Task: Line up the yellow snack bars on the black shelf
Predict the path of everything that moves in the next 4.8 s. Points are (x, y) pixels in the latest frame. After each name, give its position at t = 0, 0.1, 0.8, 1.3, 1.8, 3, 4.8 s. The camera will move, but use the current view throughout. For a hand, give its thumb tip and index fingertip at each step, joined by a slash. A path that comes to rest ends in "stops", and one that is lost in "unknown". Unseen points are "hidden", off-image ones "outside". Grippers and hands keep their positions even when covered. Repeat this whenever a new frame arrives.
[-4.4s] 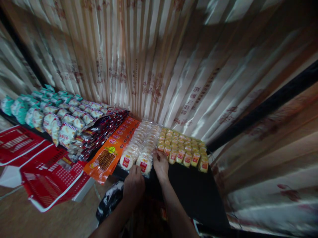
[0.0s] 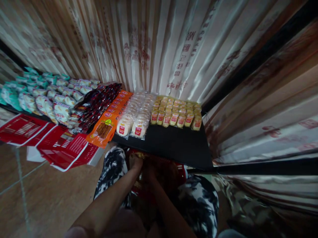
yellow snack bar with red label: hidden hidden hidden (148, 165) (156, 172) (171, 135) (153, 123)

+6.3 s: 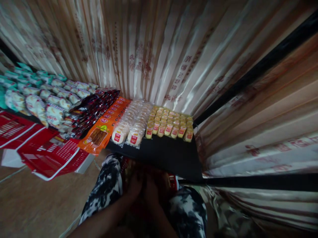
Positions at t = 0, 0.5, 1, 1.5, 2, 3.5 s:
yellow snack bar with red label: hidden (145, 173) (154, 169) (156, 164) (154, 156) (156, 133)
left hand: (142, 174)/(142, 172) (143, 173)/(145, 168) (151, 172)/(149, 162) (161, 165)/(157, 159) (154, 157)/(152, 151) (154, 147)/(157, 138)
right hand: (148, 183)/(145, 175) (148, 182)/(148, 175) (155, 176)/(157, 172) (158, 174)/(159, 164) (161, 162)/(161, 158) (158, 137)/(159, 133)

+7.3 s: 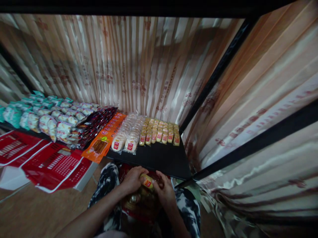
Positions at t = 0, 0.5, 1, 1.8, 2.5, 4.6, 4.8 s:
yellow snack bar with red label: (147, 182) (150, 174) (156, 148) (154, 142) stops
left hand: (143, 178)/(149, 174) (149, 168)/(155, 163) (152, 158)/(157, 153) (149, 150)/(152, 144) (148, 155)/(153, 150) (138, 184)/(136, 178) (140, 186)/(137, 175)
right hand: (153, 181)/(155, 172) (151, 176)/(150, 174) (157, 149)/(158, 149) (155, 142)/(158, 140) (156, 145)/(159, 142) (141, 190)/(141, 192) (144, 194)/(144, 195)

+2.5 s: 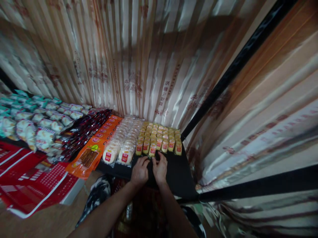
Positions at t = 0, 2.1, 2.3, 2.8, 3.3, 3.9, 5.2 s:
yellow snack bar with red label: hidden (134, 204) (136, 208) (144, 205) (151, 202) (159, 193) (162, 148)
left hand: (145, 168)/(150, 162) (132, 204)/(131, 195) (134, 208)/(131, 192) (139, 215)/(142, 186) (148, 212)/(148, 192) (155, 195)/(155, 200) (156, 160)/(158, 154)
right hand: (155, 156)/(158, 152) (136, 214)/(136, 214) (139, 222)/(139, 221) (147, 228)/(149, 224) (160, 215)/(159, 211) (169, 194)/(166, 187) (163, 148)/(165, 150)

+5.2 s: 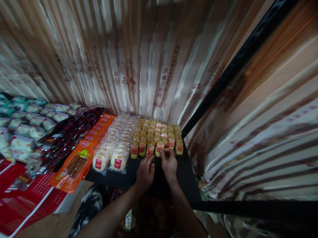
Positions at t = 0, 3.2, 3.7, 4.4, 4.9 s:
yellow snack bar with red label: hidden hidden (136, 219) (147, 237) (149, 220)
right hand: (161, 150)/(163, 151) (139, 209)/(136, 206) (142, 223)/(141, 216) outside/(157, 237) (163, 217)/(160, 222)

